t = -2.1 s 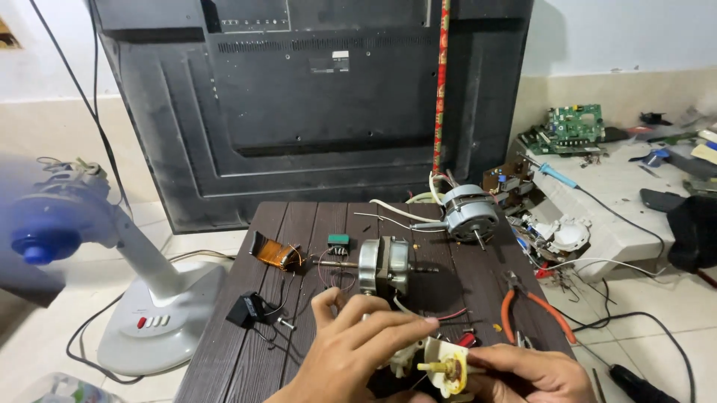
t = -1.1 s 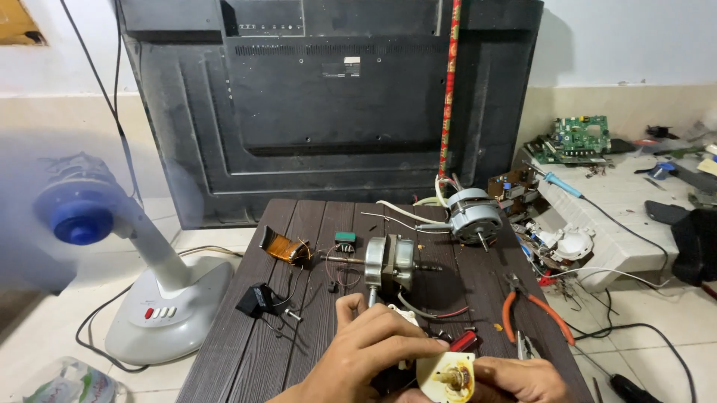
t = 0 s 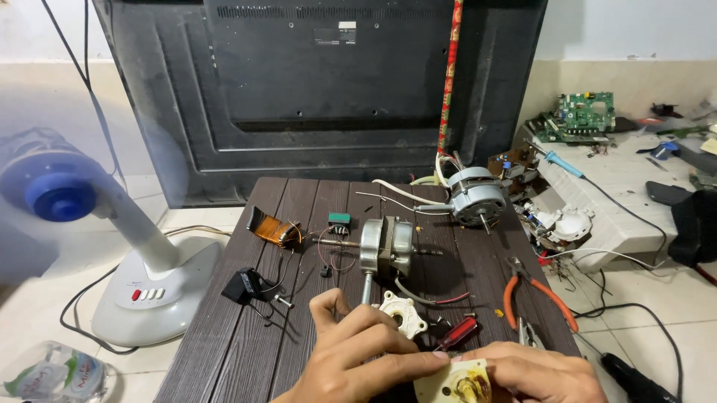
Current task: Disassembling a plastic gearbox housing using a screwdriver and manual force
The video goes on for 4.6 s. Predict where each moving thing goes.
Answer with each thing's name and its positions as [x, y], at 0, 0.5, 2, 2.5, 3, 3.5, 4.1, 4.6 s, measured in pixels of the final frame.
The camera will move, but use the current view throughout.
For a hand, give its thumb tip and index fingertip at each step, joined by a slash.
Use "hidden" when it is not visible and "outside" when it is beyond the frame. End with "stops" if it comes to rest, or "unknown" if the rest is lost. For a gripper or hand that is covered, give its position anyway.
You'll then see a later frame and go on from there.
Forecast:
left hand: [423, 372]/[442, 358] [417, 368]/[442, 350] [424, 369]/[448, 350] [427, 370]/[448, 350] [427, 368]/[448, 352] [429, 367]/[450, 357] [437, 378]/[444, 346] [449, 401]/[442, 338]
right hand: [482, 399]/[465, 380] [477, 394]/[461, 375] [482, 391]/[460, 375] [482, 392]/[470, 378] [486, 391]/[485, 391] [487, 387]/[489, 392] [480, 398]/[465, 373] [478, 385]/[474, 373]

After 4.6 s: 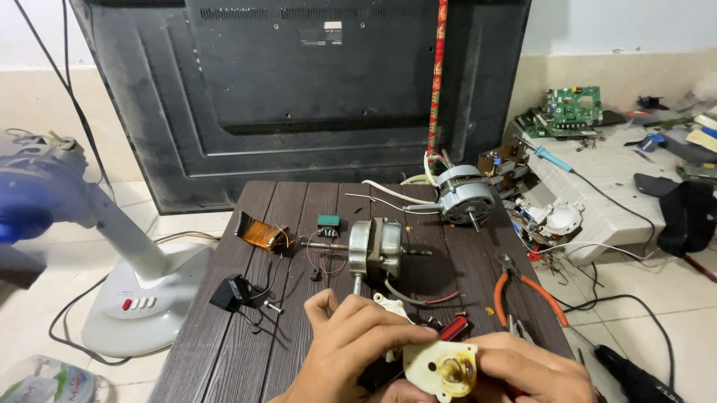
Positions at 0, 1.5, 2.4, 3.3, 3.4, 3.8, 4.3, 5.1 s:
cream plastic gearbox housing: [392, 318] [417, 349] [372, 341] [377, 330] [375, 328] [365, 316] [364, 323] [365, 326]
cream gearbox cover with shaft: [441, 369] [468, 361] [403, 341] [403, 340] [402, 340] [391, 325] [390, 338] [388, 340]
left hand: [435, 402]/[428, 339] [423, 400]/[414, 313] [394, 396]/[378, 290] [395, 384]/[386, 285] [392, 382]/[387, 283] [372, 357]/[381, 281] [376, 356]/[385, 286] [361, 340]/[389, 284]
right hand: [466, 384]/[462, 371] [489, 384]/[486, 366] [434, 362]/[407, 347] [415, 366]/[394, 347] [418, 359]/[393, 341] [417, 330]/[403, 316] [421, 345]/[403, 330] [411, 362]/[395, 335]

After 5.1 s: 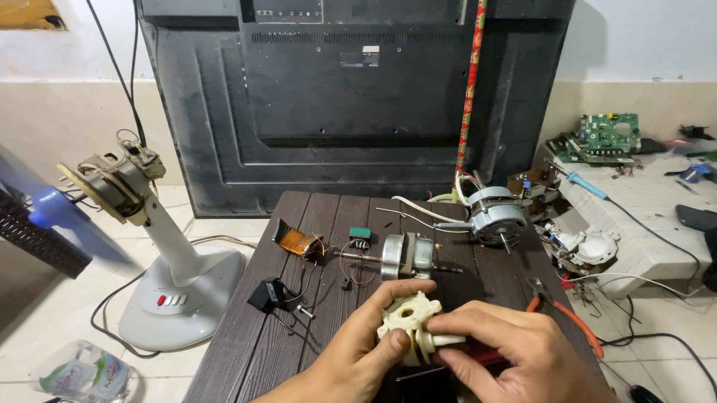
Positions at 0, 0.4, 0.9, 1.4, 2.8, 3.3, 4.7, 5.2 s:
cream plastic gearbox housing: [409, 322] [411, 323] [403, 328] [399, 339] [395, 346] [393, 334] [397, 340] [398, 346]
cream gearbox cover with shaft: [428, 339] [428, 341] [421, 349] [423, 362] [421, 362] [418, 348] [423, 353] [426, 358]
left hand: [408, 333]/[430, 286] [411, 332]/[428, 293] [406, 359]/[422, 285] [424, 377]/[426, 300] [429, 390]/[420, 295] [420, 369]/[406, 297] [419, 370]/[405, 298] [414, 374]/[404, 300]
right hand: [449, 362]/[434, 335] [453, 366]/[432, 335] [437, 377]/[425, 339] [433, 379]/[425, 352] [432, 383]/[431, 367] [439, 362]/[435, 346] [433, 357]/[448, 364] [439, 359]/[431, 361]

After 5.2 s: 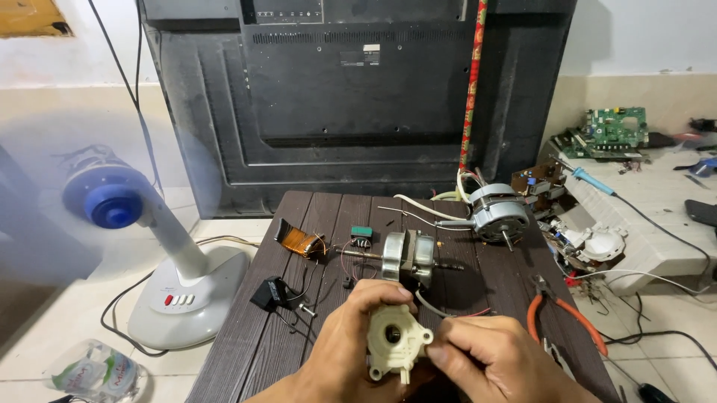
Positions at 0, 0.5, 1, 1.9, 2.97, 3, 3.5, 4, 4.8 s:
cream plastic gearbox housing: [395, 340] [395, 336] [395, 333] [399, 333] [394, 326] [394, 325] [397, 347] [420, 304] [415, 323]
cream gearbox cover with shaft: [425, 353] [425, 348] [425, 344] [427, 344] [425, 332] [424, 333] [426, 364] [429, 320] [423, 344]
left hand: [412, 369]/[401, 295] [420, 364]/[386, 300] [426, 364]/[379, 297] [430, 363]/[382, 307] [435, 362]/[410, 273] [437, 363]/[410, 273] [437, 386]/[421, 295] [410, 336]/[402, 265] [413, 361]/[421, 313]
right hand: [437, 353]/[430, 356] [438, 348]/[456, 366] [438, 345]/[445, 357] [434, 338]/[444, 374] [441, 349]/[435, 351] [442, 352]/[436, 349] [427, 351]/[418, 361] [436, 329]/[428, 323] [456, 346]/[444, 324]

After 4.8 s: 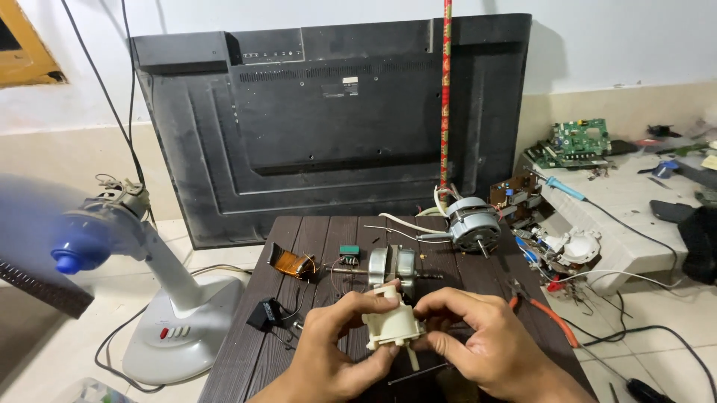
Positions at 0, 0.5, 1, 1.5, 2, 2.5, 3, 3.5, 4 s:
cream plastic gearbox housing: [390, 320] [383, 319] [387, 323] [376, 308] [379, 307] stops
cream gearbox cover with shaft: [398, 339] [395, 336] [397, 343] [389, 326] [390, 324] stops
left hand: [388, 354]/[393, 309] [389, 353]/[384, 308] [390, 357]/[381, 313] [375, 337]/[367, 292] [377, 338]/[369, 298] [382, 334]/[370, 295] stops
right hand: [430, 340]/[417, 320] [415, 337]/[411, 321] [416, 347]/[403, 311] [414, 337]/[397, 306] [416, 336]/[405, 316] [453, 295]/[441, 277] outside/[647, 399] outside outside

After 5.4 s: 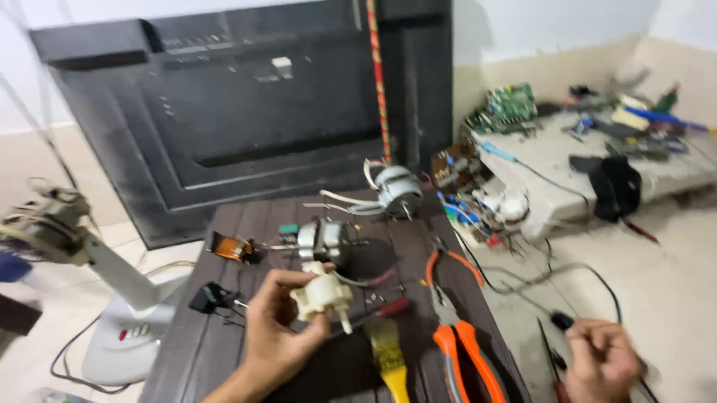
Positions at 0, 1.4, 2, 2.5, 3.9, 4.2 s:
cream plastic gearbox housing: [320, 294] [310, 286] stops
cream gearbox cover with shaft: [335, 310] [325, 301] [327, 297] [327, 294] [321, 298] [320, 299]
small metal screw: [399, 289] hidden hidden hidden [312, 301] [313, 301]
left hand: [330, 321]/[316, 283] [318, 311]/[306, 279] [317, 304]/[306, 274] [320, 303]/[307, 274] [322, 308]/[306, 282] [319, 309]/[306, 283]
right hand: [579, 340]/[592, 352] [318, 298]/[319, 292] [406, 286]/[409, 283] [403, 293]/[400, 288] [324, 307]/[316, 302] [322, 308]/[316, 303]

